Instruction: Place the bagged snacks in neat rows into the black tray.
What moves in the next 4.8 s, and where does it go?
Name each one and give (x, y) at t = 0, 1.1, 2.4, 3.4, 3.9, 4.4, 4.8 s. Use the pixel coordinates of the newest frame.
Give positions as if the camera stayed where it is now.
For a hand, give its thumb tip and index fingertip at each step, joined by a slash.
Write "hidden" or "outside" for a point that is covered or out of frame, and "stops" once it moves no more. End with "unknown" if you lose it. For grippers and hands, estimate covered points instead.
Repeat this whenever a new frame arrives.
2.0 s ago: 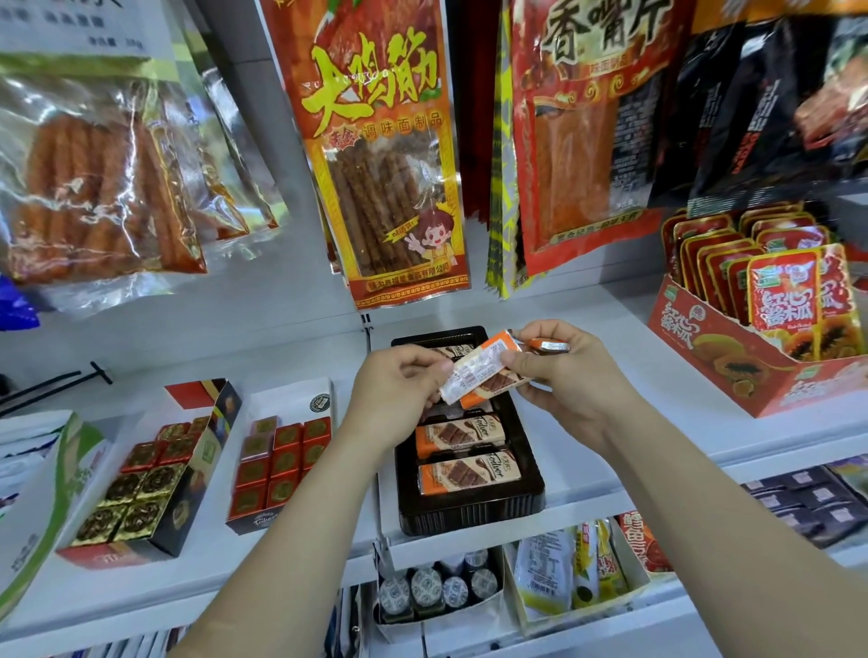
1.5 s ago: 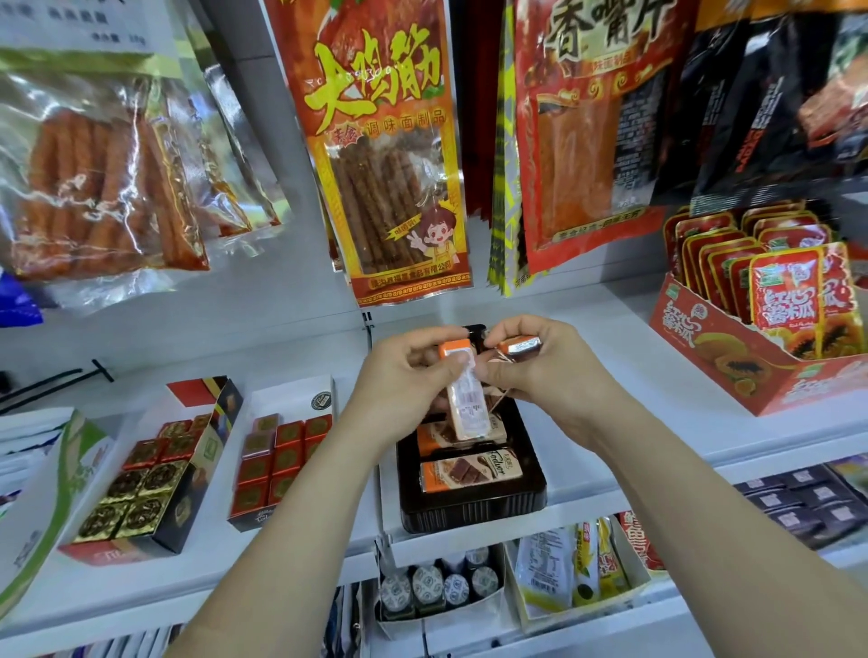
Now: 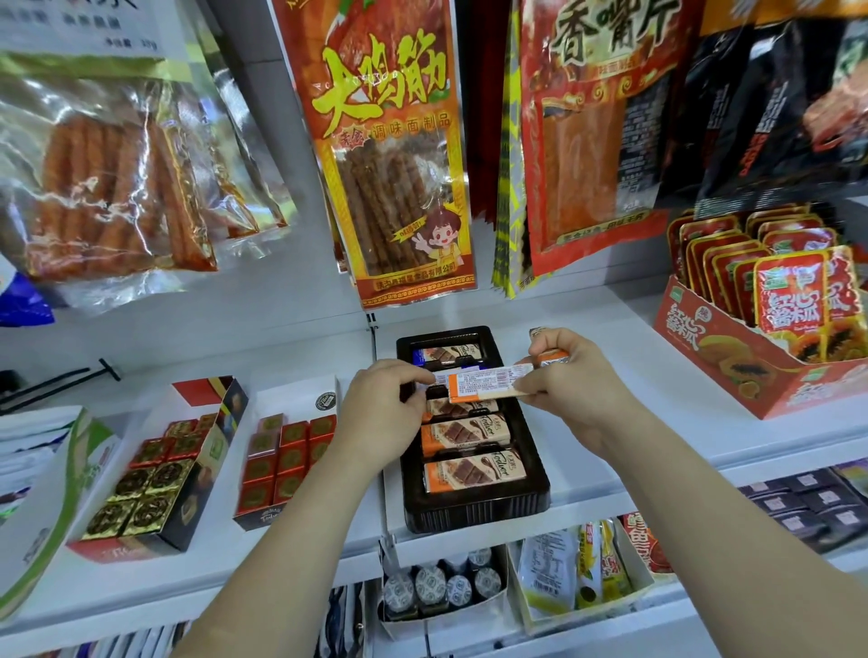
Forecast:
orange-ended chocolate wafer bar: (488, 383) (455, 380) (456, 414) stops
orange-ended chocolate wafer bar: (548, 355) (522, 345) (513, 348) (489, 359) (520, 344) (476, 354) (463, 358)
blue-ended chocolate wafer bar: (454, 373) hidden (463, 384) (450, 384) (456, 355) (372, 408) (377, 437)
left hand: (421, 384)/(433, 369) (432, 379)/(433, 360) (454, 382)/(455, 365) (439, 389)/(444, 372) (430, 364)/(441, 358) (365, 358)/(393, 349) (435, 370)/(435, 378)
right hand: (520, 386)/(528, 356) (484, 380)/(504, 354) (506, 388)/(496, 375) (481, 391)/(472, 377) (480, 338)/(487, 343) (486, 358)/(480, 366) (469, 356)/(469, 349)

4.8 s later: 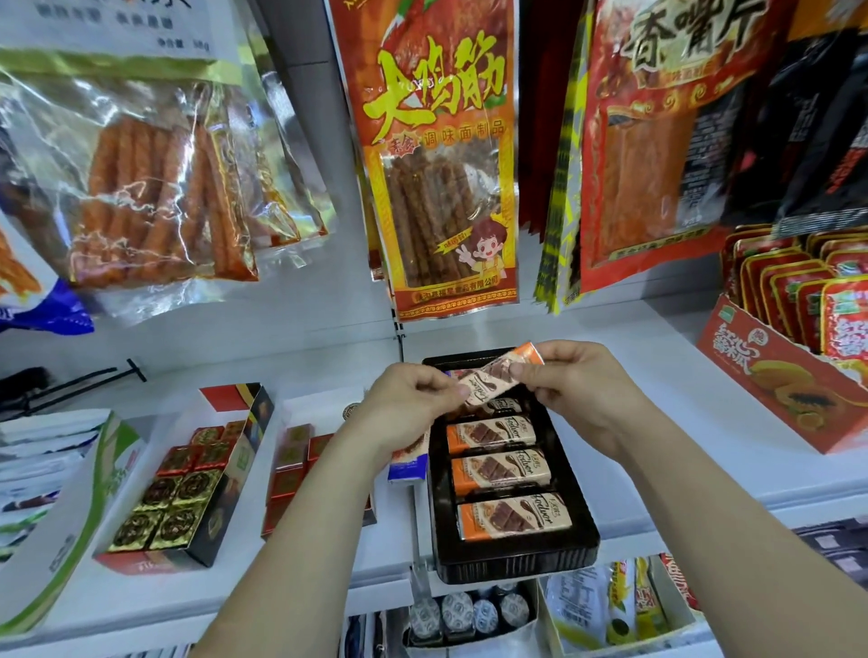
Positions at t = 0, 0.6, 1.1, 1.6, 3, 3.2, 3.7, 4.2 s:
orange-ended chocolate wafer bar: (499, 374) (482, 394) (482, 400) (473, 402) stops
blue-ended chocolate wafer bar: (410, 456) (415, 453) (404, 441) (413, 429) (489, 364) (478, 369) (479, 373) (456, 369)
left hand: (472, 386)/(470, 395) (472, 372)/(471, 373) (417, 350)/(428, 370) (411, 341)/(422, 366) (447, 349)/(448, 343) (439, 355)/(442, 349) (440, 382)/(453, 372) (518, 577)/(481, 437)
right hand: (507, 373)/(508, 366) (482, 376)/(474, 369) (506, 377)/(502, 378) (504, 378)/(513, 380) (532, 359)/(533, 349) (549, 370)/(539, 355) (520, 398)/(518, 366) (558, 568)/(519, 431)

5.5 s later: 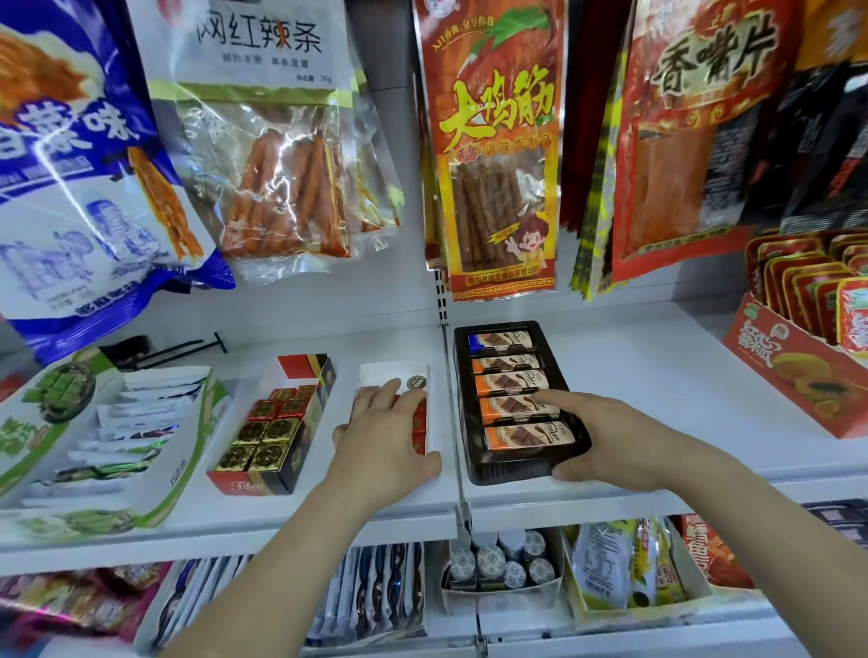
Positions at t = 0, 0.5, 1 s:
box of gold-wrapped chocolates: (274, 429) (291, 424) (291, 415)
left hand: (439, 448)/(421, 379) (325, 447)/(283, 387) (324, 439)/(281, 391)
right hand: (550, 470)/(526, 386) (524, 467)/(517, 389) (522, 470)/(532, 377)

